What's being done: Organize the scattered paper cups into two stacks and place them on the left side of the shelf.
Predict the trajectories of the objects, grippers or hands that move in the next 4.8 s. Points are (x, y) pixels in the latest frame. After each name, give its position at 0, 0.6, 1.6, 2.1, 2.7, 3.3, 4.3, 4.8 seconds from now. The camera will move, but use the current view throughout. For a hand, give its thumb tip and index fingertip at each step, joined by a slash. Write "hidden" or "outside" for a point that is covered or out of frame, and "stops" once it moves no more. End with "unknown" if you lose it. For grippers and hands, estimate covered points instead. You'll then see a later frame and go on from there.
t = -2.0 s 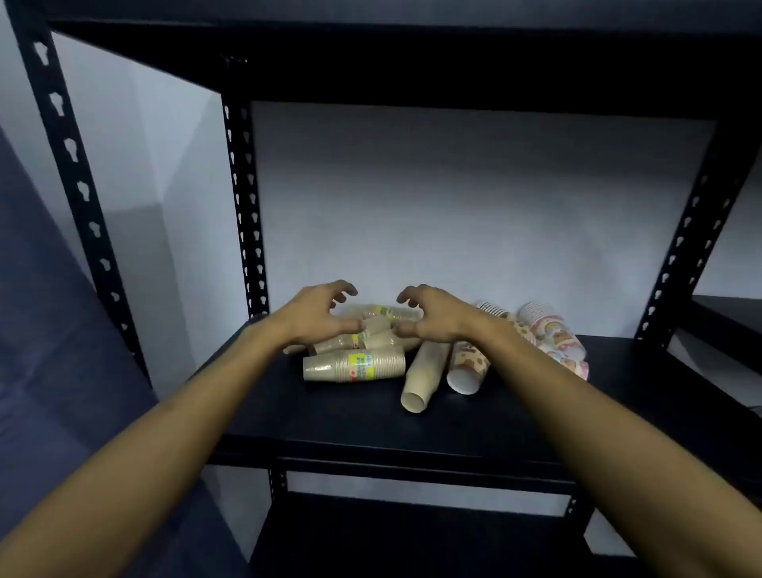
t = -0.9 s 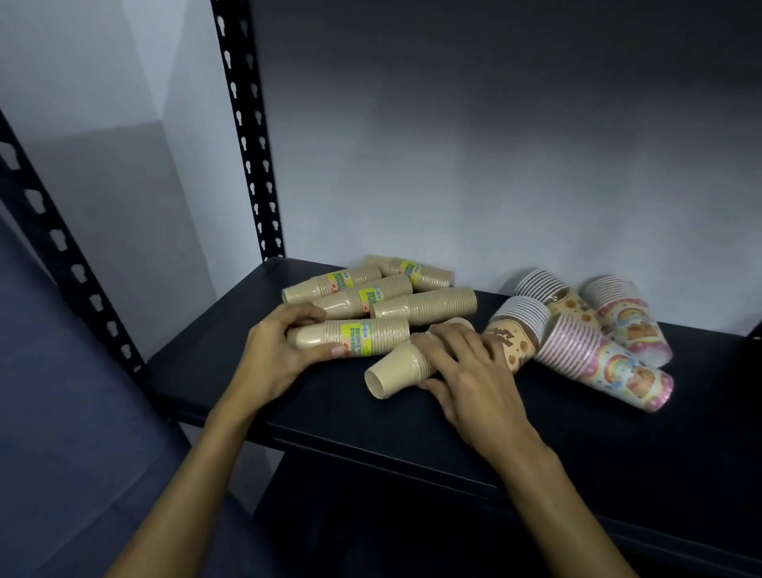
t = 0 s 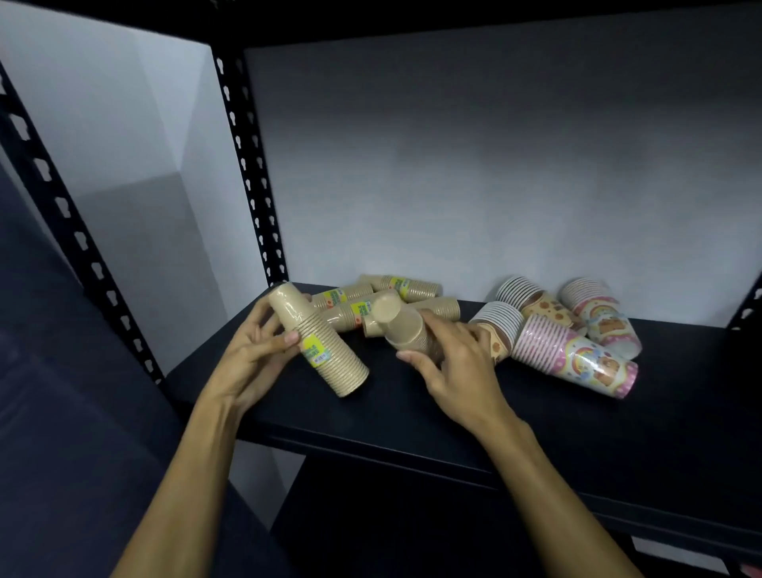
stack of tan paper cups: (318, 341) (357, 342) (361, 339) (359, 340) (329, 347) (224, 337) (215, 326) (215, 326)
stack of tan paper cups: (406, 328) (406, 332) (399, 333) (396, 335) (368, 341) (263, 324) (253, 313) (253, 312)
left hand: (300, 343)/(300, 299) (348, 370)/(345, 321) (374, 386)/(360, 343) (368, 383)/(357, 339) (347, 388)/(329, 346) (249, 371)/(219, 344) (239, 361)/(209, 339) (240, 394)/(217, 372)
right hand: (402, 348)/(415, 313) (395, 350)/(416, 305) (392, 359)/(410, 312) (389, 361)/(408, 312) (359, 370)/(371, 318) (259, 352)/(267, 321) (250, 353)/(266, 338) (295, 384)/(300, 358)

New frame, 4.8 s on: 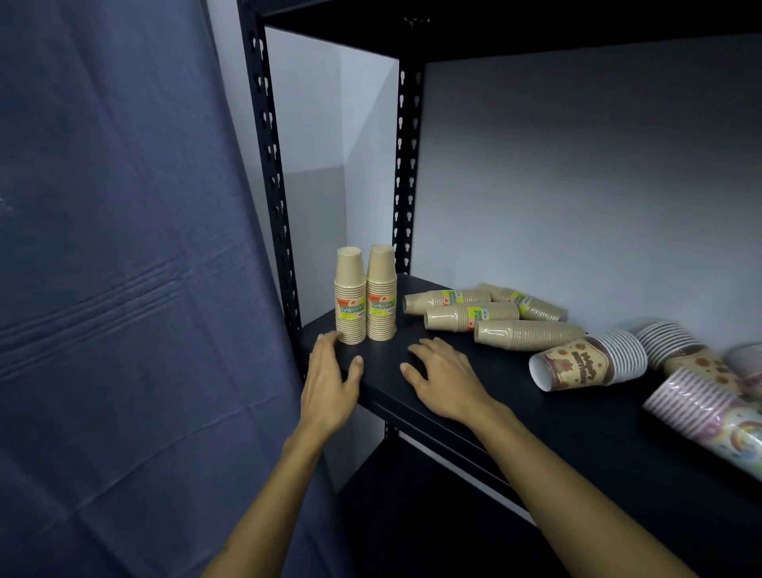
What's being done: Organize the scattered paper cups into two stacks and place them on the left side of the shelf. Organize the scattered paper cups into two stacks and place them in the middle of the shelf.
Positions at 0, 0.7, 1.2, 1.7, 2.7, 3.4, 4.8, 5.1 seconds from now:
stack of tan paper cups: (472, 316) (472, 316) (472, 316) (489, 292) (511, 286) (490, 294) (466, 304) (464, 306)
stack of tan paper cups: (529, 335) (529, 335) (529, 335) (518, 334) (505, 314) (505, 313) (495, 310) (494, 309)
left hand: (358, 357)/(343, 334) (462, 379)/(460, 358) (463, 347)/(458, 317) (445, 334)/(452, 303) (458, 280)/(463, 261) (483, 331)/(469, 304) (482, 353)/(459, 312) (471, 351)/(452, 314)
right hand: (404, 363)/(411, 342) (501, 406)/(493, 396) (519, 352)/(513, 345) (524, 339)/(511, 315) (504, 319)/(505, 291) (499, 316)/(508, 289) (488, 315)/(496, 290) (486, 312)/(505, 285)

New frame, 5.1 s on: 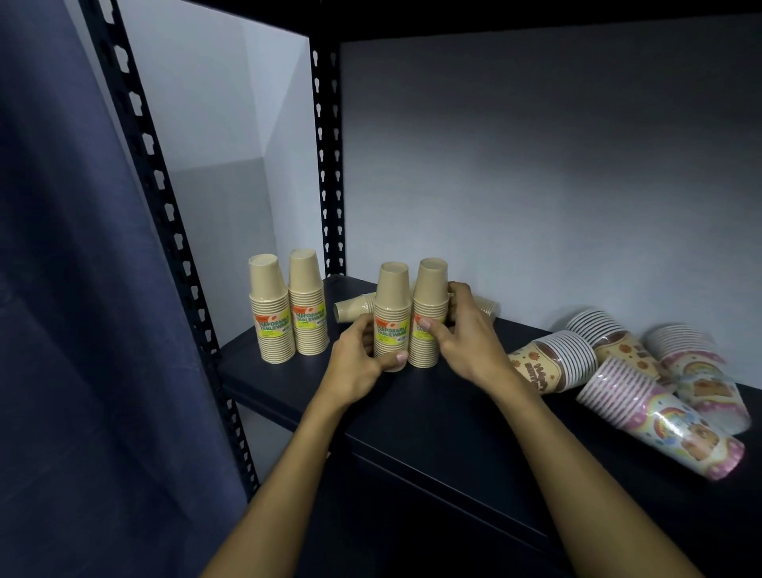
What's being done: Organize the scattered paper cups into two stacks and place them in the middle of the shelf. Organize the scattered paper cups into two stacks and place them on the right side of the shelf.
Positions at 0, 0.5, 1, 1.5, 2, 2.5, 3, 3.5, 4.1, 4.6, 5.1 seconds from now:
stack of tan paper cups: (392, 316) (382, 324) (338, 335) (305, 325) stops
stack of tan paper cups: (429, 312) (418, 318) (372, 326) (338, 317) (337, 314) (345, 308) stops
stack of tan paper cups: (358, 307) (358, 307) (358, 307) (358, 307) (358, 307) (358, 307) (358, 307) (401, 292) (413, 307) (442, 324) (449, 293)
stack of tan paper cups: (481, 305) (481, 305) (481, 305) (481, 305) (481, 305) (481, 305) (481, 305) (464, 277) (463, 275) (483, 272) (516, 281)
left hand: (407, 359)/(387, 319) (401, 366)/(376, 328) (360, 378)/(333, 336) (328, 364)/(292, 344) (325, 359)/(290, 342) (324, 358)/(292, 347) (428, 314)/(419, 290) (400, 316)/(395, 287) (408, 335)/(435, 306) (433, 303)/(437, 289) (454, 308)/(412, 266)
right hand: (420, 317)/(438, 286) (415, 325)/(420, 287) (370, 349)/(379, 310) (339, 346)/(347, 308) (339, 349)/(348, 316) (359, 346)/(369, 312) (464, 300)/(472, 277) (467, 311)/(475, 289) (476, 326)/(485, 302) (478, 329)/(496, 306) (472, 345)/(485, 302)

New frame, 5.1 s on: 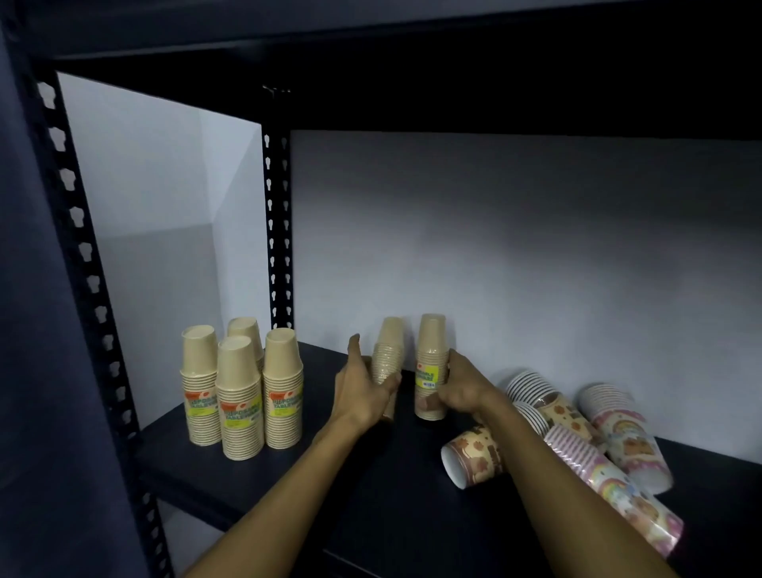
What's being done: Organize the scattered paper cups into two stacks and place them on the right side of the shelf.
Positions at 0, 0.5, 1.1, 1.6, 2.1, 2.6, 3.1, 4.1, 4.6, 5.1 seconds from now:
stack of tan paper cups: (387, 365) (371, 369) (375, 373) (374, 374) (373, 376) (374, 377) (375, 382) (336, 372) (317, 365) (305, 363)
stack of tan paper cups: (431, 367) (421, 371) (417, 372) (418, 372) (417, 376) (414, 376) (413, 379) (369, 371) (351, 362) (336, 356)
left hand: (398, 375)/(357, 333) (398, 402)/(363, 359) (391, 413)/(368, 384) (389, 419)/(372, 383) (381, 420)/(367, 380) (393, 422)/(365, 381) (386, 330)/(362, 298) (351, 340)/(345, 320) (330, 334)/(326, 314) (313, 333)/(309, 314)
right hand: (417, 413)/(429, 367) (410, 423)/(411, 382) (410, 378)/(420, 353) (414, 362)/(423, 347) (418, 367)/(419, 347) (414, 368)/(416, 347) (412, 368)/(415, 347) (370, 332)/(370, 315) (349, 327)/(351, 311) (335, 321)/(336, 308)

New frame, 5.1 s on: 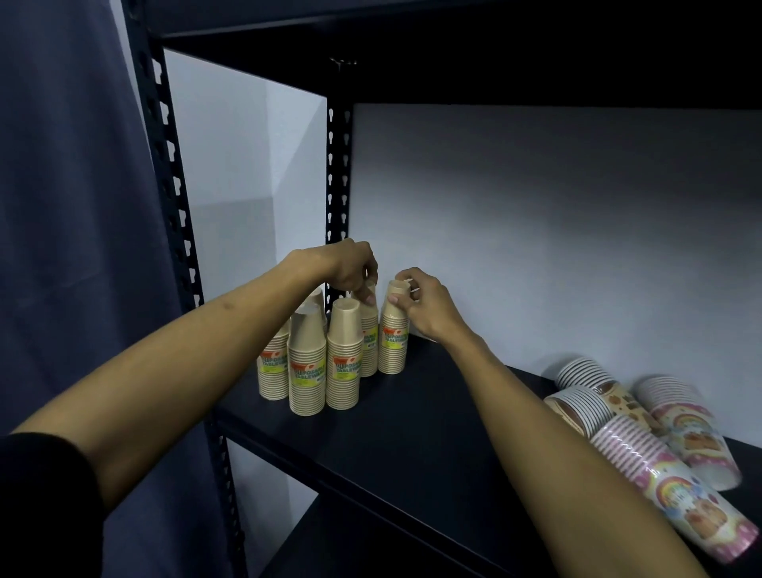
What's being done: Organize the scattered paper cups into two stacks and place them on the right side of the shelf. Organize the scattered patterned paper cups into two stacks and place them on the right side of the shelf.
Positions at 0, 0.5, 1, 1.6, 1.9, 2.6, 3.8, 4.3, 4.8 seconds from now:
stack of brown patterned cups: (571, 414) (571, 414) (571, 414) (571, 414) (571, 414) (571, 414) (536, 405) (518, 400) (510, 394)
stack of pink patterned cups: (674, 487) (674, 487) (674, 487) (674, 487) (674, 487) (674, 487) (668, 481) (662, 463) (617, 442)
left hand: (373, 305)/(368, 287) (381, 309)/(374, 288) (442, 307)/(440, 280) (519, 474)/(496, 419) (516, 471)/(495, 418) (516, 471)/(497, 417) (530, 400)/(528, 351) (526, 390)/(520, 349) (527, 434)/(516, 361)
right hand: (394, 295)/(395, 282) (395, 295)/(393, 279) (445, 338)/(447, 320) (571, 503)/(574, 484) (571, 499)/(574, 481) (576, 499)/(578, 474) (668, 528)/(750, 509) (685, 491)/(745, 468) (615, 425)/(651, 396)

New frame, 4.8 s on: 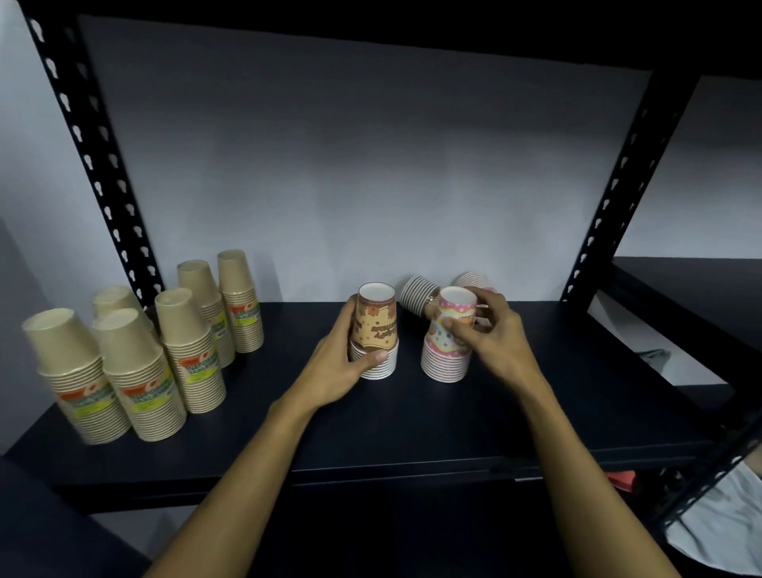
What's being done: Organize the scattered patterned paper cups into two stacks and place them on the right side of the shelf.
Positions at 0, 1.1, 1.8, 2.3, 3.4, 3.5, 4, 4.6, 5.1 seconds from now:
stack of brown patterned cups: (375, 330) (387, 333) (395, 335) (421, 343) (560, 326) stops
stack of pink patterned cups: (450, 334) (450, 337) (446, 340) (472, 351) (611, 341) stops
stack of pink patterned cups: (474, 284) (474, 284) (474, 284) (474, 284) (474, 284) (474, 284) (474, 284) (474, 284) (480, 299)
left hand: (392, 355)/(367, 297) (395, 371)/(378, 325) (401, 374)/(381, 327) (425, 383)/(408, 338) (553, 361)/(538, 325) (555, 361)/(535, 320) (553, 368)/(525, 335) (459, 349)/(461, 294) (424, 324)/(434, 286)
right hand: (447, 322)/(463, 292) (435, 369)/(472, 319) (430, 376)/(455, 327) (455, 390)/(478, 339) (579, 370)/(616, 339) (580, 369)/(616, 338) (588, 371)/(639, 340) (492, 364)/(510, 321) (484, 344)/(489, 308)

